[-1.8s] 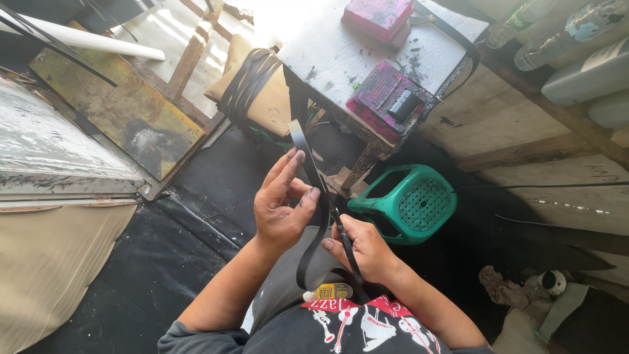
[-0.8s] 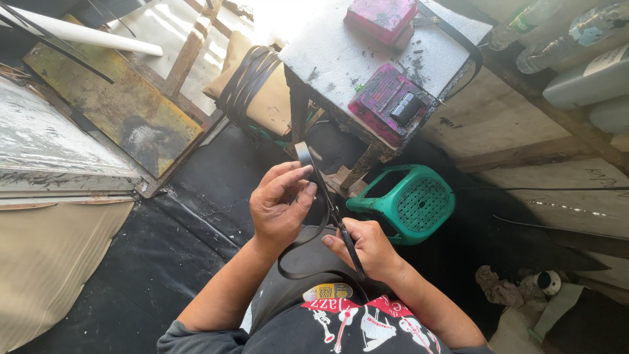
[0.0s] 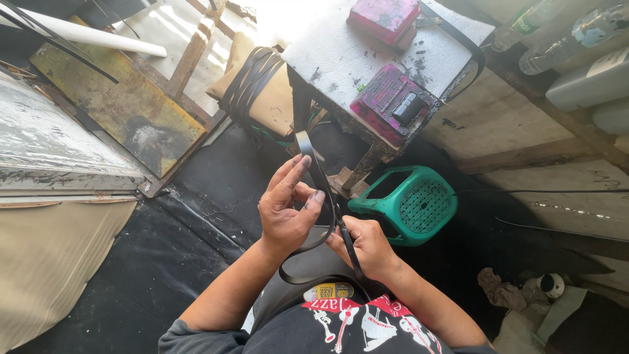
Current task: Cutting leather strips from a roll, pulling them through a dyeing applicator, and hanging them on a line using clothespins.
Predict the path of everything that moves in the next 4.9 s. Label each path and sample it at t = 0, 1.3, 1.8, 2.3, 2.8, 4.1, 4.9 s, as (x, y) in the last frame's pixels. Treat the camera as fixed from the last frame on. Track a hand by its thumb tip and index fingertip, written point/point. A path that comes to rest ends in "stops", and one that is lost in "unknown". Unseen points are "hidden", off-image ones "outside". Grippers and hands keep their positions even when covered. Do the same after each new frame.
black leather strip: (318, 181) (277, 186) (298, 196) (309, 196) (311, 194) (293, 112) (279, 106)
large black scissors: (340, 222) (352, 212) (352, 209) (399, 250) (430, 265) (415, 237) (296, 183)
left hand: (319, 196)/(305, 165) (268, 197)/(270, 165) (280, 189)/(260, 160) (259, 170)/(229, 141) (250, 157)/(218, 130) (292, 160)/(284, 112) (277, 130)/(265, 82)
right hand: (324, 232)/(338, 245) (316, 235)/(322, 227) (332, 236)/(338, 230) (380, 269)/(390, 269) (412, 284)/(422, 285) (395, 233)/(406, 241) (271, 189)/(286, 192)

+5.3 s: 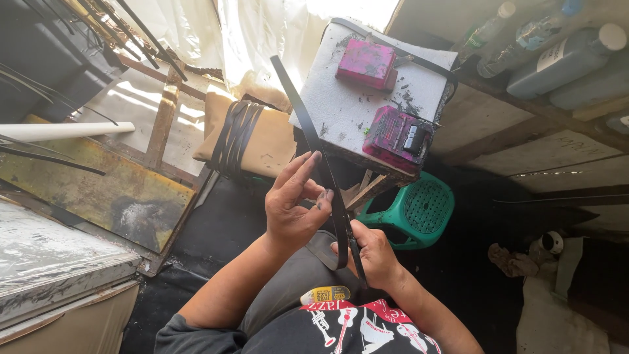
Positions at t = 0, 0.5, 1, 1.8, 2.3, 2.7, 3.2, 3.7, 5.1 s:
black leather strip: (325, 175) (340, 178) (348, 183) (345, 171) (350, 180) (353, 187) (346, 175) (350, 180) (356, 192)
large black scissors: (351, 236) (361, 233) (366, 233) (363, 232) (366, 233) (369, 235) (366, 236) (367, 237) (371, 239)
left hand: (329, 195)/(313, 159) (341, 200)/(328, 165) (348, 205)/(338, 171) (344, 195)/(336, 159) (350, 203)/(344, 169) (351, 210)/(347, 177) (347, 196)/(338, 161) (349, 202)/(342, 169) (355, 212)/(349, 181)
right hand: (331, 242)/(343, 247) (339, 240)/(353, 246) (342, 233)/(355, 244) (346, 241)/(343, 225) (346, 238)/(343, 222) (347, 237)/(343, 223) (350, 244)/(351, 238) (350, 242)/(352, 239) (351, 245)/(346, 227)

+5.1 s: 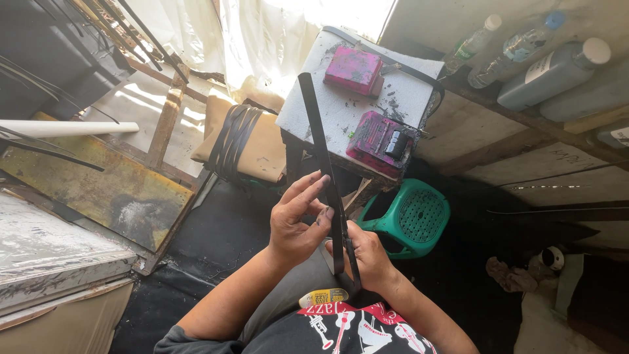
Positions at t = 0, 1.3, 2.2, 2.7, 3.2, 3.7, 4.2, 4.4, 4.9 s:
black leather strip: (332, 192) (334, 197) (336, 199) (336, 205) (340, 211) (343, 217) (343, 218) (343, 218) (330, 206)
large black scissors: (348, 240) (348, 234) (348, 235) (349, 237) (350, 235) (352, 235) (352, 233) (351, 233) (355, 216)
left hand: (330, 212)/(325, 181) (332, 210)/(325, 180) (330, 206)/(324, 179) (331, 211)/(326, 185) (334, 203)/(330, 178) (336, 213)/(330, 178) (338, 222)/(333, 183) (338, 224)/(333, 184) (327, 228)/(319, 182)
right hand: (328, 245)/(325, 228) (327, 242)/(325, 215) (323, 233)/(331, 239) (321, 232)/(332, 243) (326, 232)/(334, 236) (323, 227)/(333, 233) (329, 224)/(336, 235) (329, 224)/(338, 236) (340, 224)/(351, 230)

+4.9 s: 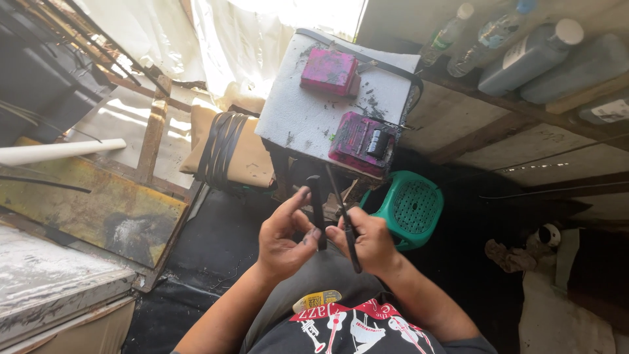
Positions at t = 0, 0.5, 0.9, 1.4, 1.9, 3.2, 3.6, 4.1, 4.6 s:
black leather strip: (317, 211) (295, 207) (303, 204) (358, 218) (380, 196) (293, 113) (288, 106) (263, 85) (263, 97)
large black scissors: (345, 218) (399, 78) (370, 72) (379, 74) stops
left hand: (316, 234)/(303, 189) (291, 219)/(295, 205) (296, 214)/(301, 204) (330, 231)/(334, 217) (285, 214)/(282, 202) (232, 89)/(239, 103) (229, 77)/(230, 94) (202, 60)/(192, 61) (204, 74)/(197, 73)
right hand: (329, 229)/(341, 233) (394, 91)/(409, 79) (383, 79)/(388, 71) (401, 195)/(391, 195) (491, 190)/(482, 174) (376, 141)/(378, 136) (385, 143)/(381, 137) (380, 138)/(380, 133) (377, 139)/(371, 141)

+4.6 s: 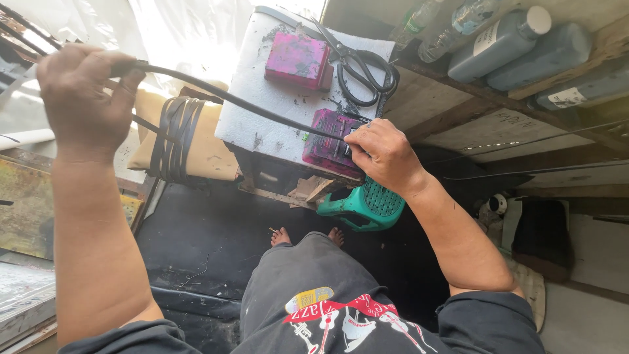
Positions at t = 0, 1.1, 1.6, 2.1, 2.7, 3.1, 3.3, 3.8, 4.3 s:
black leather strip: (221, 94) (240, 117) (243, 117) (249, 118) (261, 120) (269, 125) (349, 146) (357, 151) (373, 156)
left hand: (142, 66)/(132, 65) (328, 136)/(331, 136) (336, 141)/(340, 141) (334, 141)/(341, 141) (337, 142)/(344, 142) (343, 142)/(345, 144) (340, 142)/(343, 146) (341, 142)/(344, 147) (346, 144)/(344, 148)
right hand: (354, 140)/(348, 143) (356, 143)/(351, 146) (368, 149)/(365, 152) (394, 155)/(390, 160) (445, 176)/(444, 182) (481, 191)/(476, 195) (499, 198)/(496, 203) (530, 218)/(528, 216) (565, 238)/(563, 232)

